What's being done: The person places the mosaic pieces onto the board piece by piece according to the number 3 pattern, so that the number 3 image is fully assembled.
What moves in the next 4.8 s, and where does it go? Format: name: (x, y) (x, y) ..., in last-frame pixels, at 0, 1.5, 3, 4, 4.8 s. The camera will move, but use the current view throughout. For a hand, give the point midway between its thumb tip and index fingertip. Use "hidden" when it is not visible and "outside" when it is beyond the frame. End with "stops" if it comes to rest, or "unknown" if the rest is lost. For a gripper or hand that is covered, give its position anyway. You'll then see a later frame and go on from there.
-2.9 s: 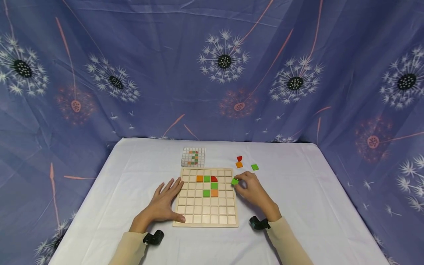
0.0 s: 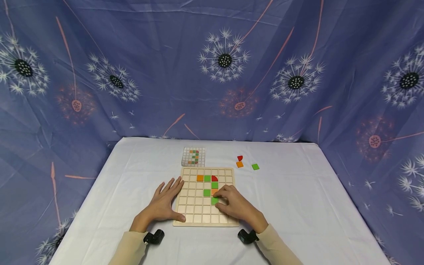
right hand: (215, 204) (233, 182) (242, 154) (240, 158) (241, 159)

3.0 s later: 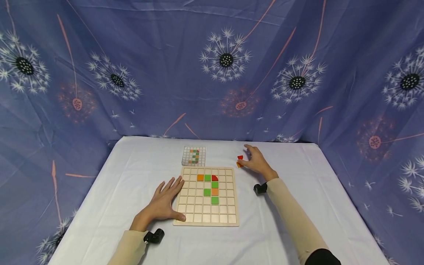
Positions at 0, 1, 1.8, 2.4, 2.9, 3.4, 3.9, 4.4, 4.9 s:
red quarter-circle tile: (240, 157) (240, 158) (241, 158) (239, 159) (234, 162) (228, 171) (222, 186) (220, 198) (217, 206)
right hand: (242, 153) (240, 158) (241, 158) (240, 160) (234, 163) (229, 173) (222, 187) (219, 202) (216, 209)

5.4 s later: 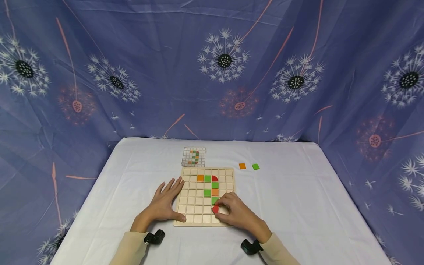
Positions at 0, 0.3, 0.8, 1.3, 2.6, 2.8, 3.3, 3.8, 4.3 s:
right hand: (214, 213) (216, 214) (216, 212) (214, 212) (215, 211) (215, 210) (222, 197) (240, 178) (253, 167)

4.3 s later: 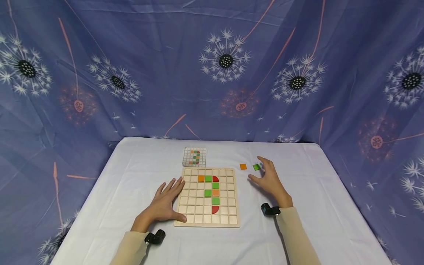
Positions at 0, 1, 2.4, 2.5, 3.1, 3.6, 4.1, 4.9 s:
green square tile: (256, 167) (256, 167) (244, 170) (241, 173) (226, 185) (219, 192) (213, 199) (208, 209)
right hand: (254, 167) (257, 168) (244, 172) (242, 174) (226, 187) (218, 195) (213, 202) (208, 212)

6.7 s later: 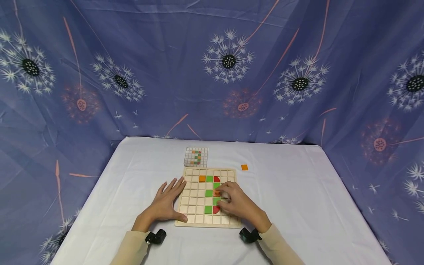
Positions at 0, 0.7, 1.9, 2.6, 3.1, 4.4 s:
orange square tile: (244, 167) (244, 167) (244, 167) (244, 167) (244, 167) (230, 178)
right hand: (217, 199) (227, 185) (245, 165) (245, 169) (244, 169) (230, 181)

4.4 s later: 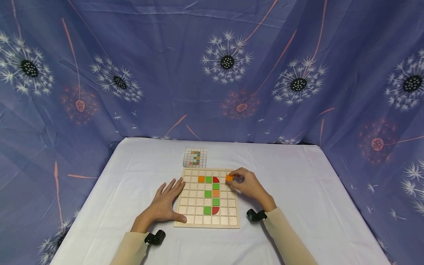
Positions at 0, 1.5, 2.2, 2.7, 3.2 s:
orange square tile: (229, 178) (210, 196) (202, 204) (199, 209) (199, 210)
right hand: (229, 181) (209, 200) (202, 208) (199, 212) (198, 213)

